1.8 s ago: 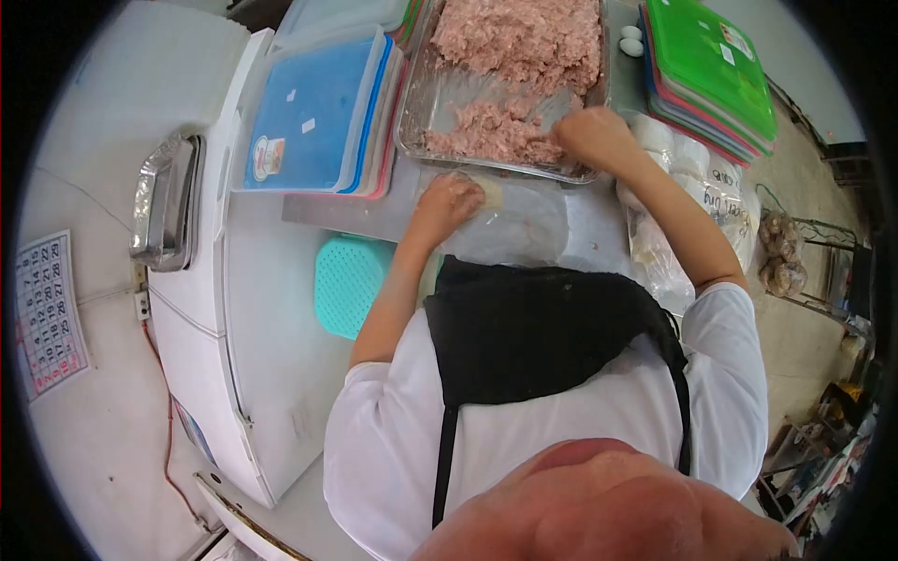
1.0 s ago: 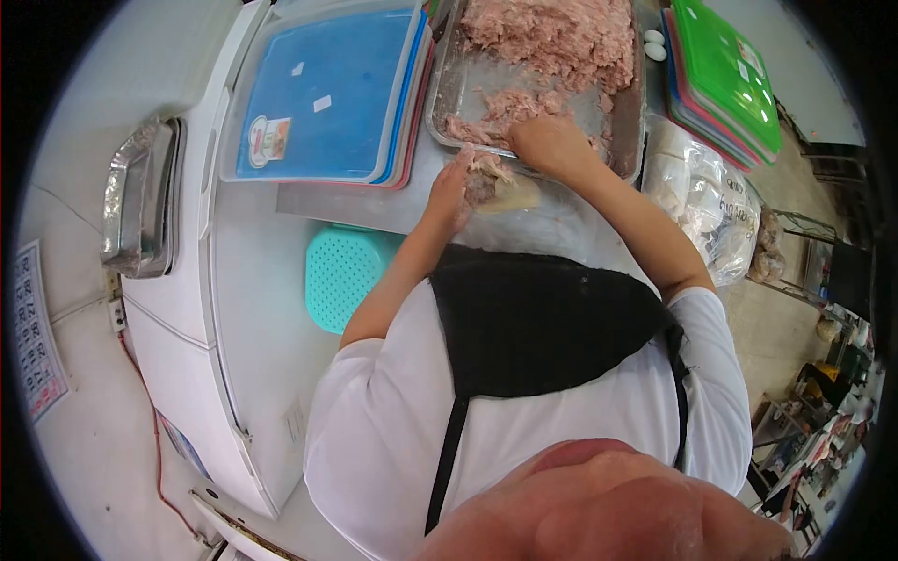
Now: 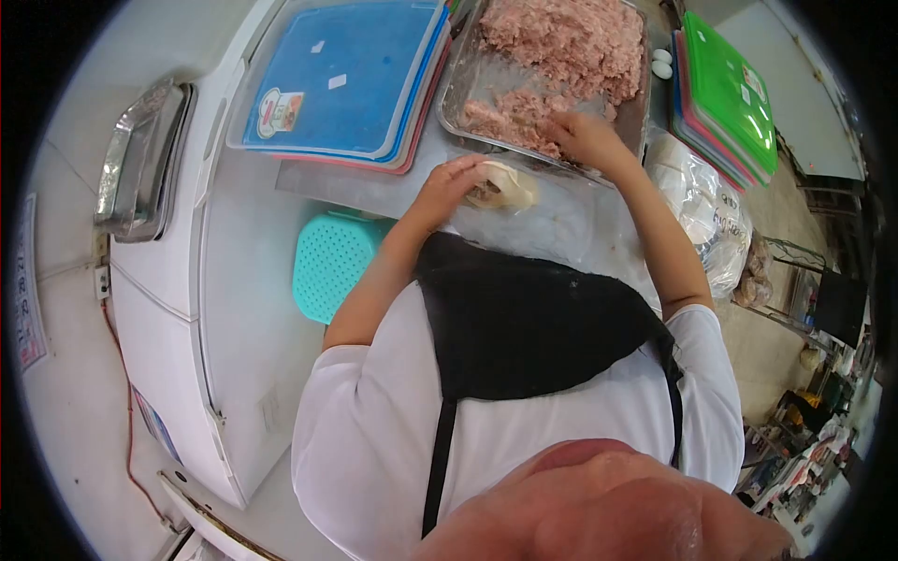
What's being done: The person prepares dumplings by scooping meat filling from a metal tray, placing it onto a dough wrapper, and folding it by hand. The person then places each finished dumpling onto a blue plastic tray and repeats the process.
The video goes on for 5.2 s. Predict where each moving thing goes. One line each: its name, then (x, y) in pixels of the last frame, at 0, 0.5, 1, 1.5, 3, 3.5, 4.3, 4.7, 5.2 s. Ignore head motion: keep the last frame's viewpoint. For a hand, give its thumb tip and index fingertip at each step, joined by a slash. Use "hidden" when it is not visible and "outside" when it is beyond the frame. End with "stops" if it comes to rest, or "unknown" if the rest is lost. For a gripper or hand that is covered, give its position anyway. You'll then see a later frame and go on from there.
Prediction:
table knife: (540, 128) (552, 136) (539, 101) (535, 111) (577, 125) (550, 115) (601, 134) (602, 134) (604, 126)
dumpling wrapper / dumpling: (508, 181) (507, 170) (473, 155) (453, 165) (509, 108) (508, 92) (512, 91) (539, 113) (508, 98)
left hand: (489, 177)/(495, 169) (490, 177)/(497, 170) (482, 159)/(474, 151) (448, 145)/(435, 151) (478, 85)/(506, 88) (465, 59)/(512, 63) (547, 115)/(535, 88) (583, 145)/(575, 104) (550, 132)/(543, 101)
right hand: (546, 129)/(551, 131) (558, 131)/(565, 138) (550, 111)/(560, 109) (542, 111)/(554, 115) (606, 150)/(608, 143) (589, 144)/(586, 132) (626, 145)/(625, 135) (632, 158)/(620, 141) (635, 140)/(631, 132)

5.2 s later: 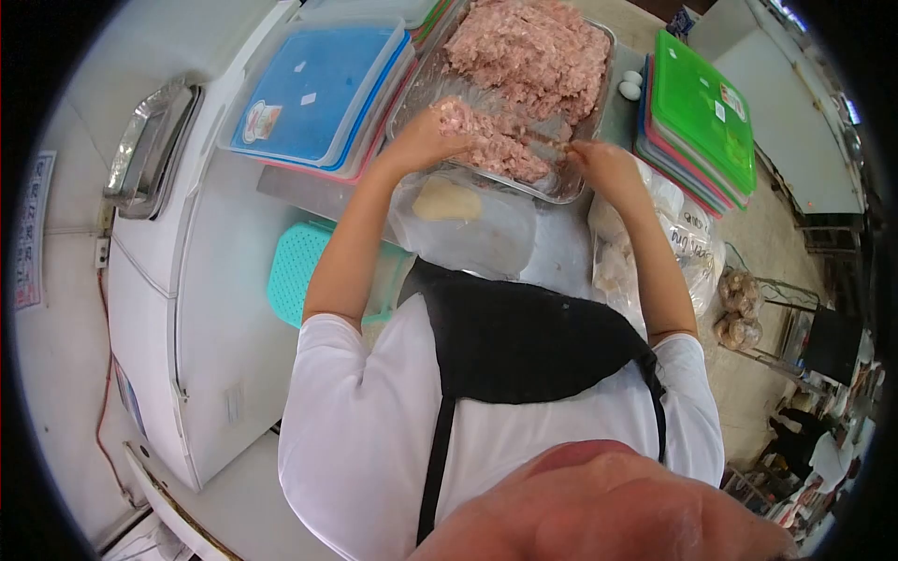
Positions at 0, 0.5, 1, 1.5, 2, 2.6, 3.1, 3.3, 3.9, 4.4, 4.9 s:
table knife: (544, 139) (499, 117) (405, 95) (490, 94) (538, 127) (524, 134) (509, 146) (503, 151) (478, 137) (482, 83) (502, 118)
dumpling wrapper / dumpling: (452, 115) (456, 102) (401, 86) (376, 46) (412, 29) (388, 32) stops
dumpling wrapper / dumpling: hidden hidden hidden hidden hidden hidden (467, 199) (452, 192) (426, 178) (440, 98) (450, 100)
left hand: (474, 141)/(472, 114) (468, 135)/(463, 107) (381, 113)/(384, 87) (347, 66)/(351, 41) (397, 31)/outside (396, 50)/(411, 20) (464, 211)/(466, 198) (437, 183)/(444, 185) (424, 174)/(436, 172) (388, 70)/(443, 73) (405, 59)/(457, 64)
right hand: (575, 150)/(574, 144) (550, 146)/(552, 128) (452, 120)/(459, 99) (498, 132)/(512, 120) (552, 168)/(562, 160) (551, 140)/(562, 148) (508, 164)/(514, 163) (526, 154)/(533, 159) (481, 135)/(498, 142) (503, 111)/(498, 120) (542, 148)/(545, 133)

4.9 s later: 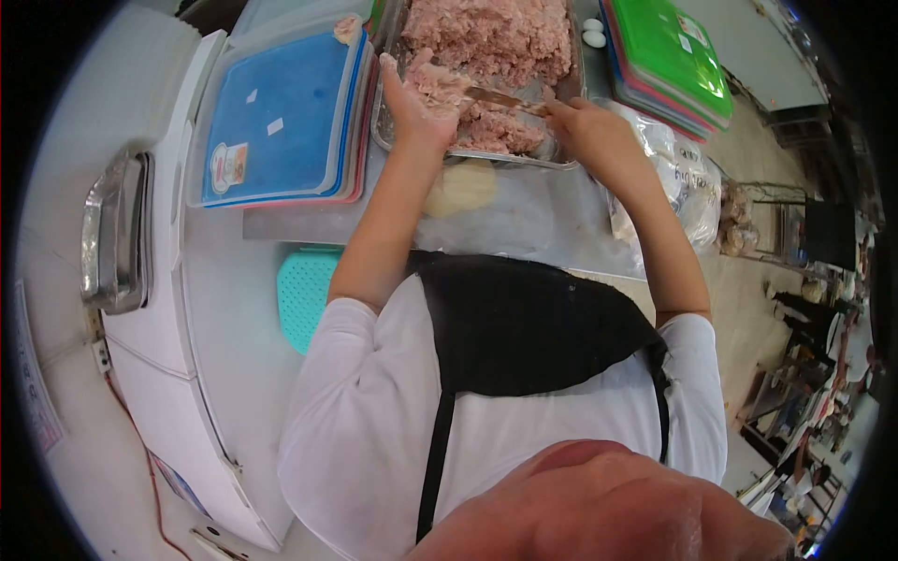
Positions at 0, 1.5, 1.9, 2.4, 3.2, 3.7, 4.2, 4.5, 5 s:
table knife: (505, 100) (541, 92) (528, 106) (509, 110) (393, 94) (455, 96) (533, 115) (518, 118) (540, 157)
dumpling wrapper / dumpling: (442, 91) (484, 108) (494, 104) (456, 89) (319, 118) (291, 70) (329, 33) stops
left hand: (385, 57)/(436, 51) (502, 123)/(491, 73) (521, 121)/(525, 74) (478, 122)/(462, 82) (355, 133)/(350, 100) (304, 88)/(301, 57) (335, 36)/outside (329, 47)/(326, 10) (484, 204)/(484, 195)
right hand: (554, 123)/(552, 107) (590, 116)/(576, 106) (587, 129)/(575, 110) (571, 131)/(568, 112) (456, 112)/(459, 90) (476, 123)/(486, 110) (555, 144)/(554, 143) (548, 126)/(561, 129) (561, 162)/(566, 164)

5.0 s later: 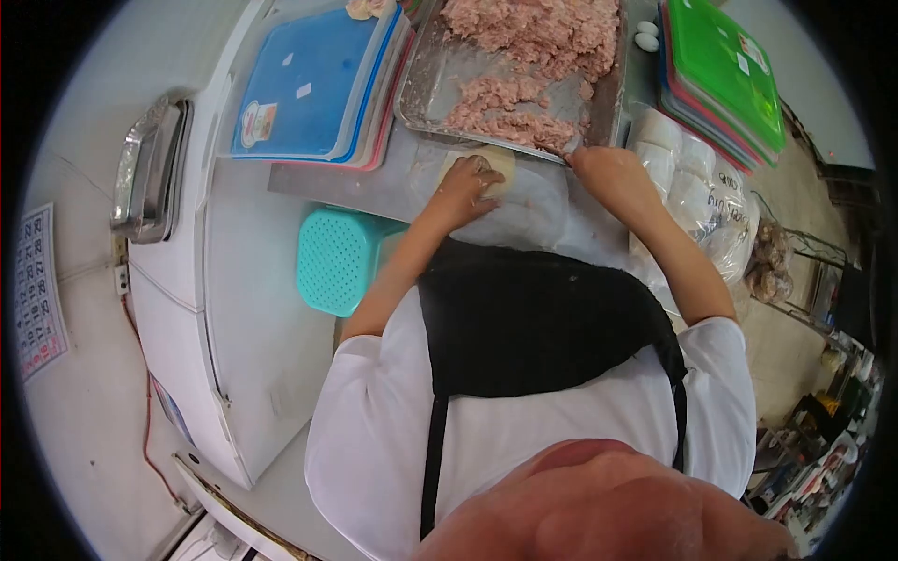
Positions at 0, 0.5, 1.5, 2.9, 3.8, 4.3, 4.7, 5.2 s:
table knife: (558, 153) (545, 142) (516, 122) (517, 94) (406, 104) (301, 98) (487, 103) (542, 94)
dumpling wrapper / dumpling: (487, 168) (484, 165) (439, 152) (468, 84) (371, 91) (275, 91) (316, 28) (350, 5)
left hand: (496, 192)/(498, 183) (484, 187)/(487, 175) (433, 161)/(435, 143) (502, 111)/(506, 60) (396, 118)/(396, 84) (294, 118)/(302, 80) (322, 38)/(317, 12) (355, 7)/outside
right hand: (580, 162)/(586, 164) (494, 128)/(510, 128) (520, 119)/(528, 133) (584, 129)/(575, 117) (467, 130)/(463, 111) (341, 122)/(349, 98) (505, 136)/(518, 123) (575, 124)/(585, 131)

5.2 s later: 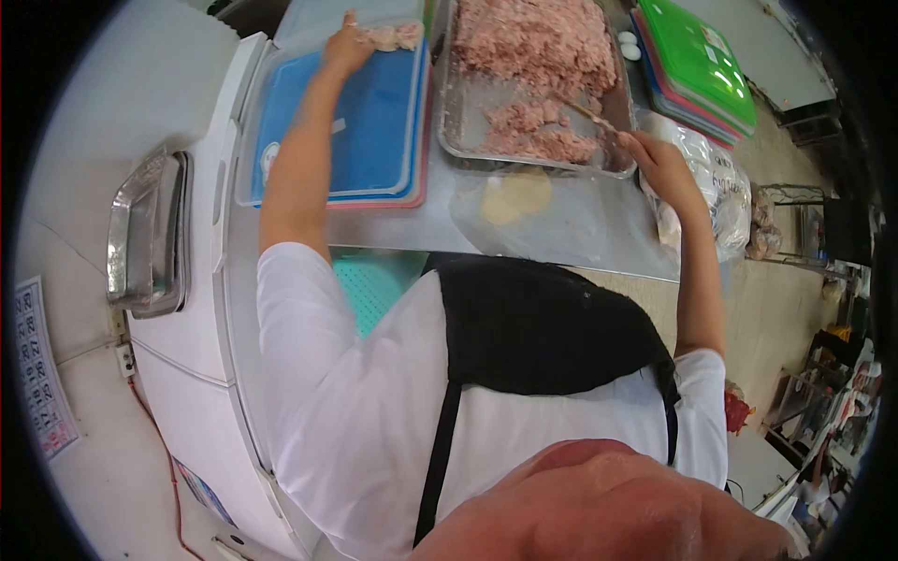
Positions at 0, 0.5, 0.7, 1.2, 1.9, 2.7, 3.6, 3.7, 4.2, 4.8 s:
table knife: (589, 115) (571, 125) (566, 129) (554, 139) (513, 151) (575, 104) (582, 101) (570, 119) (553, 124) (560, 123)
dumpling wrapper / dumpling: hidden (543, 189) (535, 185) (512, 183) (512, 191) (519, 93) (519, 100) (510, 104) (511, 115) (337, 67)
left hand: (373, 39)/(353, 13) (541, 199)/(540, 188) (536, 201)/(537, 189) (502, 169)/(508, 172) (512, 184)/(518, 177) (466, 57)/(510, 57) (542, 114)/(524, 103) (537, 120)/(517, 109) (536, 135)/(529, 110) (348, 85)/(337, 63)
right hand: (625, 139)/(627, 144) (600, 124)/(609, 127) (573, 153)/(580, 155) (563, 136)/(570, 141) (527, 148)/(537, 152) (626, 132)/(615, 108) (623, 127)/(610, 111) (611, 133)/(599, 115) (600, 151)/(588, 132) (587, 152)/(585, 137)

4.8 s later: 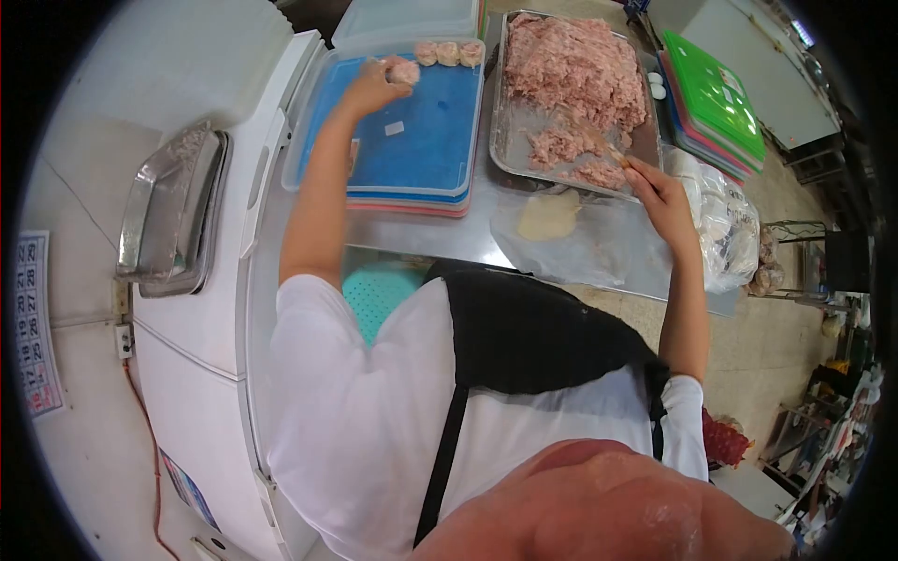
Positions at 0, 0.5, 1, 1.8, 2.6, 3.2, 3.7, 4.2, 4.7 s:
table knife: (608, 149) (620, 157) (629, 167) (611, 168) (612, 127) (635, 135) (592, 138) (614, 144) (597, 104)
dumpling wrapper / dumpling: (403, 72) (405, 52) stops
dumpling wrapper / dumpling: hidden hidden (572, 213) (557, 162) (559, 109) (592, 115) (552, 129) (595, 128) (531, 103)
left hand: (410, 91)/(401, 68) (416, 57)/(387, 22) (567, 209)/(563, 202) (548, 152)/(543, 144) (513, 70)/(552, 84) (609, 142)/(613, 109) (577, 147)/(557, 132) (612, 154)/(604, 133) (560, 128)/(544, 101)
right hand: (631, 176)/(627, 163) (655, 184)/(652, 186) (651, 164)/(656, 168) (630, 167)/(623, 176) (647, 150)/(639, 134) (672, 160)/(656, 155) (632, 151)/(624, 140) (656, 174)/(644, 162) (650, 144)/(642, 124)

